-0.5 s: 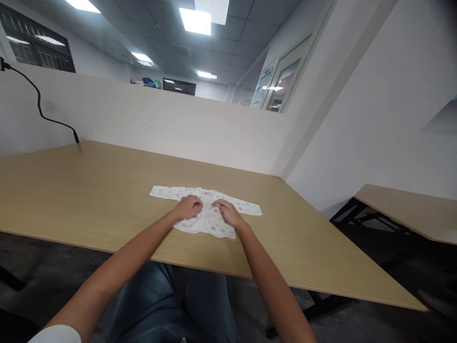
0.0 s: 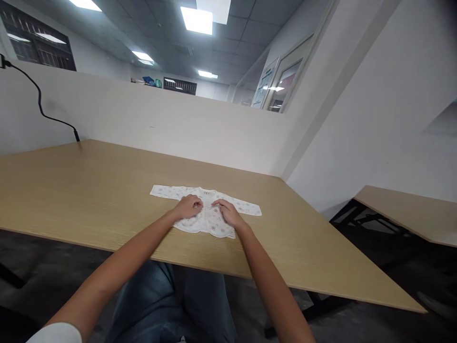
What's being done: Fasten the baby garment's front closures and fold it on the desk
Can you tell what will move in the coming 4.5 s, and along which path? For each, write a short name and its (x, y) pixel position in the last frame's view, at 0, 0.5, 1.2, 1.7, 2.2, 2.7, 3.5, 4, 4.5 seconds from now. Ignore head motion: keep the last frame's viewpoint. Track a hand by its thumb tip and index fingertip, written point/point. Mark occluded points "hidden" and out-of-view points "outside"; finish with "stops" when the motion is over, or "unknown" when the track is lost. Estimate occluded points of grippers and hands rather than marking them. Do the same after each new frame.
left hand: (200, 207)/(202, 208) (201, 207)/(203, 208) (201, 207)/(202, 208) (192, 196)/(194, 195) (184, 191)/(182, 187) (176, 190)/(171, 187) stops
right hand: (222, 208)/(213, 206) (221, 208)/(213, 206) (221, 207)/(213, 206) (230, 204)/(223, 201) (236, 206)/(236, 201) (232, 205)/(235, 201) (237, 205)/(244, 203) (238, 205)/(243, 202) unknown

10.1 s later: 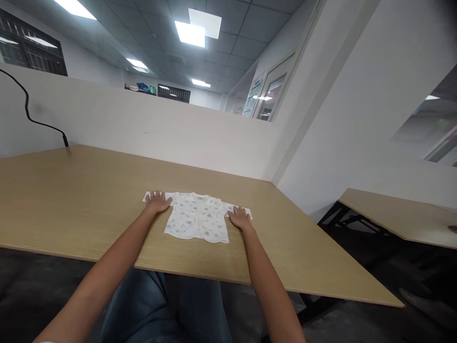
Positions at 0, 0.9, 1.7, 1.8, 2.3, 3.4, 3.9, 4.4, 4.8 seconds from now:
left hand: (171, 198)/(164, 193) (178, 202)/(175, 195) (194, 197)/(197, 196) (194, 199)/(197, 198) (196, 207)/(198, 205) stops
right hand: (229, 211)/(235, 207) (217, 211)/(219, 204) (206, 203)/(203, 203) (203, 203)/(201, 205) stops

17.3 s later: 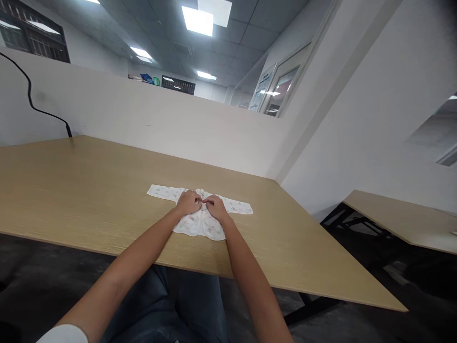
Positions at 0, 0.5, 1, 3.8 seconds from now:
left hand: (200, 203)/(202, 201) (200, 204)/(203, 206) (199, 202)/(201, 204) (179, 283)/(180, 289)

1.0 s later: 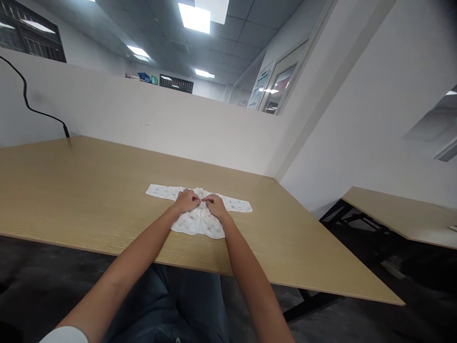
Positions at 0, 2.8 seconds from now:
left hand: (199, 201)/(200, 203) (180, 282)/(181, 288)

